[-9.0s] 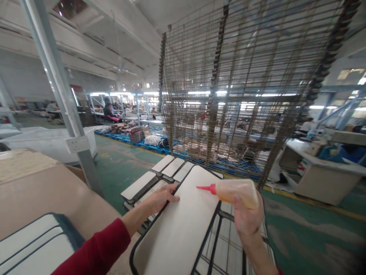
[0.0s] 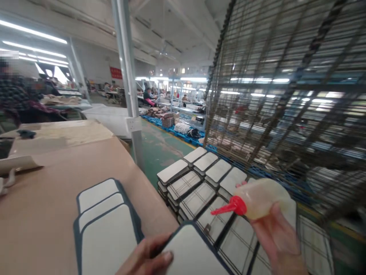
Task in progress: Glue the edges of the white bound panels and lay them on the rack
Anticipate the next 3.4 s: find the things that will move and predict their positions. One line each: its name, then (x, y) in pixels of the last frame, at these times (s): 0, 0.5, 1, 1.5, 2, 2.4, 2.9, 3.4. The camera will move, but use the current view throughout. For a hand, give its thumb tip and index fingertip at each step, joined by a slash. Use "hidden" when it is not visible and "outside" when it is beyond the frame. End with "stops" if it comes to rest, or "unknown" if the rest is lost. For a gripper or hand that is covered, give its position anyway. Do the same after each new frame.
glue squeeze bottle with red nozzle: (259, 199) outside outside outside outside outside outside outside
white panel with dark bound edge: (192, 256) outside outside (273, 274) (242, 258) (229, 254) (227, 254) (220, 243)
left hand: (161, 249)/(172, 233) outside outside outside (293, 259)/(286, 258) (277, 253)/(273, 253) (278, 252)/(266, 245) (267, 228)/(250, 223)
right hand: (275, 197)/(257, 184) outside outside unknown

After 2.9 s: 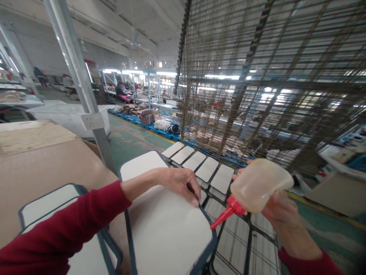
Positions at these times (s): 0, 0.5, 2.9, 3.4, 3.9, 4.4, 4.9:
glue squeeze bottle with red nozzle: (258, 186) (270, 188) (268, 213) (270, 212) (271, 208) (263, 195) (254, 188)
white panel with dark bound edge: (163, 223) (161, 217) (152, 215) (148, 209) (149, 219) (162, 219) (169, 223)
left hand: (201, 211)/(198, 210) (197, 196)/(191, 197) (182, 178)/(178, 184) (178, 173)/(173, 180) (174, 168)/(169, 174) (173, 171)/(168, 177) (170, 183)/(172, 187)
right hand: (273, 188)/(255, 163) (280, 193)/(275, 167) (279, 223)/(265, 187) (279, 221)/(275, 192) (261, 208)/(269, 198) (261, 195)/(277, 181) (254, 188)/(263, 173)

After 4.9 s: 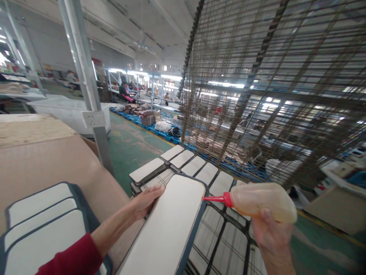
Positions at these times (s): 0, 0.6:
white panel with dark bound edge: (166, 233) (159, 239)
right hand: (260, 202)/(269, 186) (254, 206)/(261, 188)

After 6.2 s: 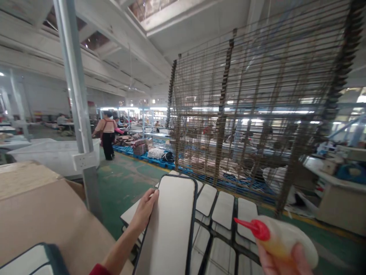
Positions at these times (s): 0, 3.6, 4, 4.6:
glue squeeze bottle with red nozzle: (283, 241) (288, 241) (277, 219) (281, 226)
white panel with dark bound edge: (169, 233) (181, 232) (172, 251) (170, 257)
left hand: (161, 190)/(158, 198) (195, 215)/(194, 212) (188, 225)/(190, 222) (186, 227)/(190, 224)
right hand: (293, 239)/(284, 229) (301, 244)/(287, 225) (281, 219)/(277, 202) (287, 230)/(280, 200)

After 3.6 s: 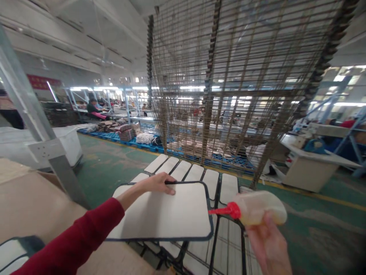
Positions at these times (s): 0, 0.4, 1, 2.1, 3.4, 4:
glue squeeze bottle with red nozzle: (257, 209) (250, 192) (252, 198) (254, 211) (256, 215) (250, 216)
white panel with dark bound edge: (161, 212) (149, 231) (146, 237) (144, 230) (140, 222) (142, 224)
left hand: (175, 195)/(175, 192) (166, 207)/(170, 202) (163, 209)/(169, 205) (158, 203)/(164, 204) (154, 198)/(160, 200) (156, 196)/(160, 196)
right hand: (267, 211)/(258, 195) (253, 193)/(252, 177) (257, 203)/(255, 175) (260, 219)/(254, 187) (259, 219)/(256, 193) (246, 217)/(260, 200)

